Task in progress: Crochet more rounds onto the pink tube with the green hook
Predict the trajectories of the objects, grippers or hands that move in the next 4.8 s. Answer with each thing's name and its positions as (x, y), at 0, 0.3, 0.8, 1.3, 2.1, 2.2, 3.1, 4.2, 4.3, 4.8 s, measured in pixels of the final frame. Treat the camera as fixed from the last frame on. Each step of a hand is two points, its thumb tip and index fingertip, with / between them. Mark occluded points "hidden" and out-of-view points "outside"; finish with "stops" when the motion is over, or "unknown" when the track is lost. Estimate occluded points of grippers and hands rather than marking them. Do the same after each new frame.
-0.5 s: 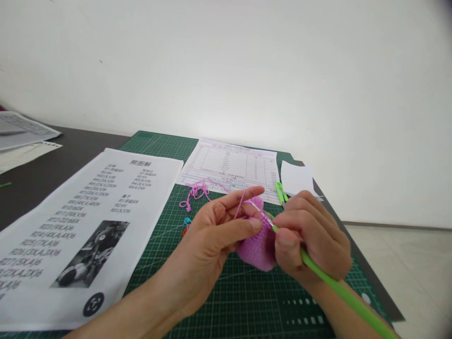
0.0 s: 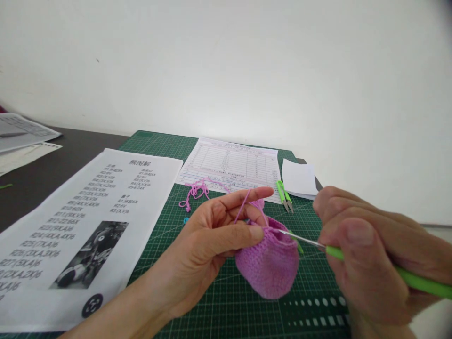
pink crocheted tube: (268, 262) (268, 257) (273, 260) (268, 251) (274, 260) (275, 264) (268, 238) (261, 246) (265, 248) (267, 255)
green-handled crochet hook: (352, 262) (371, 251) (336, 283) (339, 283) (359, 274) (361, 273) (349, 289) (325, 282) (330, 276) (340, 266)
pink working yarn strand: (243, 203) (246, 205) (248, 202) (232, 186) (238, 192) (238, 193) (241, 192) (232, 196) (234, 196) (238, 198)
left hand: (272, 230)/(278, 194) (279, 231)/(277, 187) (282, 242)/(274, 184) (283, 231)/(246, 152) (281, 236)/(262, 168) (280, 240)/(264, 171) (275, 239)/(266, 173) (261, 222)/(254, 178) (265, 223)/(255, 178) (274, 230)/(259, 181)

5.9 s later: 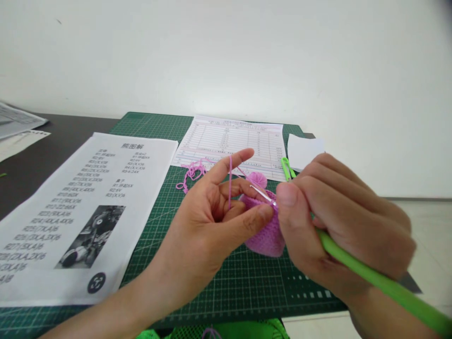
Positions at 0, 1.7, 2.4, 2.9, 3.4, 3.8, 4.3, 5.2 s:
pink crocheted tube: (265, 229) (270, 239) (264, 223) (275, 216) (290, 192) (296, 237) (431, 195) (355, 191)
green-handled crochet hook: (346, 259) (364, 259) hidden (365, 262) (384, 250) (386, 194) outside (433, 139)
pink working yarn strand: (230, 174) (241, 179) (218, 160) (211, 162) (233, 172) (200, 158) (221, 153) (241, 178)
left hand: (282, 206)/(256, 152) (283, 223)/(280, 162) (272, 206)/(235, 121) (257, 188)/(227, 126) (251, 184)/(268, 164) (213, 161)/(226, 146) (206, 146)/(214, 144) (233, 179)/(243, 162)
right hand: (276, 185)/(309, 238) (304, 201)/(324, 242) unknown

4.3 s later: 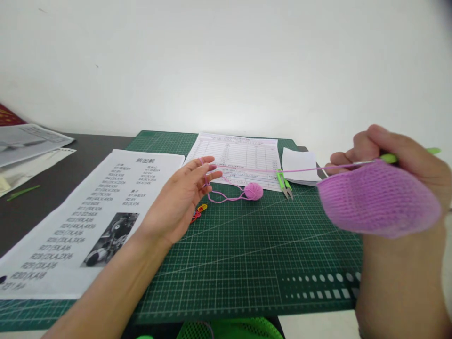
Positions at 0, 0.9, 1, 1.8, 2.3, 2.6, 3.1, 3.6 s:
pink crocheted tube: (376, 199) (327, 197) (323, 197) (283, 225) (279, 233) (275, 249) (284, 226) (263, 217)
green-handled crochet hook: (395, 157) (372, 158) (370, 158) (323, 184) (320, 193) (308, 203) (343, 196) (323, 223)
pink working yarn strand: (222, 168) (239, 188) (239, 186) (244, 196) (242, 196) (247, 198) (236, 205) (245, 183)
left hand: (211, 162)/(217, 160) (233, 189)/(241, 174) (233, 189)/(241, 177) (228, 170)/(241, 185) (232, 173)/(240, 197) (219, 165)/(235, 176) (256, 200)/(269, 200) (245, 185)/(261, 178)

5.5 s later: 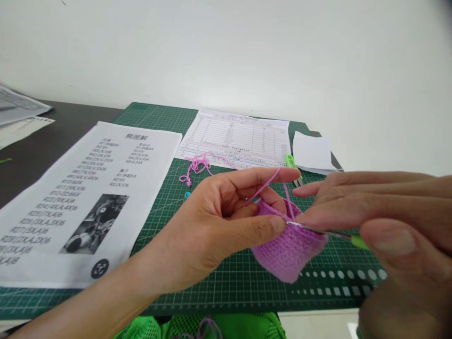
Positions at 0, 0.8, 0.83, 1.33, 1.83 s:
pink crocheted tube: (288, 247) (267, 216) (269, 218) (270, 223) (259, 208)
pink working yarn strand: (267, 184) (246, 169) (248, 170) (242, 164) (235, 169)
left hand: (297, 225)/(307, 174) (283, 195)/(272, 151) (284, 195)/(274, 152) (271, 189)/(269, 146) (280, 191)/(260, 151)

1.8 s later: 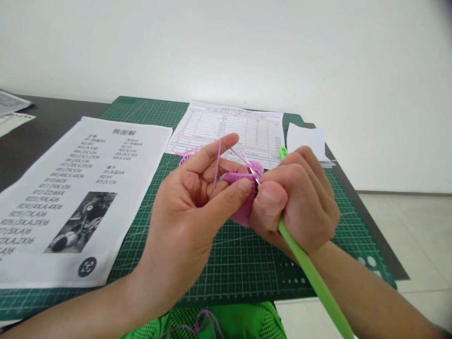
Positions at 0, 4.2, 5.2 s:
pink crocheted tube: (242, 200) (263, 223) (263, 220)
pink working yarn strand: (218, 160) (238, 167) (217, 149)
left hand: (263, 181)/(246, 141) (276, 205)/(273, 141) (272, 199)/(242, 111)
right hand: (260, 182)/(258, 206) (321, 174)/(307, 217) (294, 172)/(284, 212)

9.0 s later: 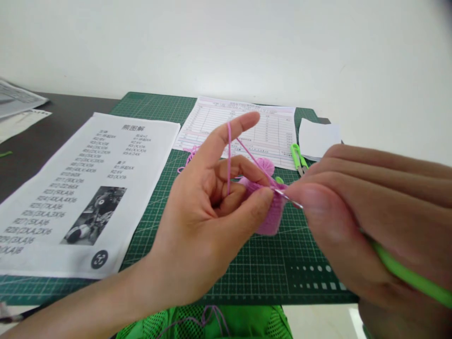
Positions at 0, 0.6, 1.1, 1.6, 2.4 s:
pink crocheted tube: (267, 209) (277, 206) (284, 234) (291, 243) (296, 222)
pink working yarn strand: (230, 149) (239, 158) (241, 161) (246, 165) (245, 150)
left hand: (286, 198)/(263, 117) (273, 185)/(266, 136) (282, 195)/(280, 139) (288, 207)/(286, 141) (318, 196)/(273, 107)

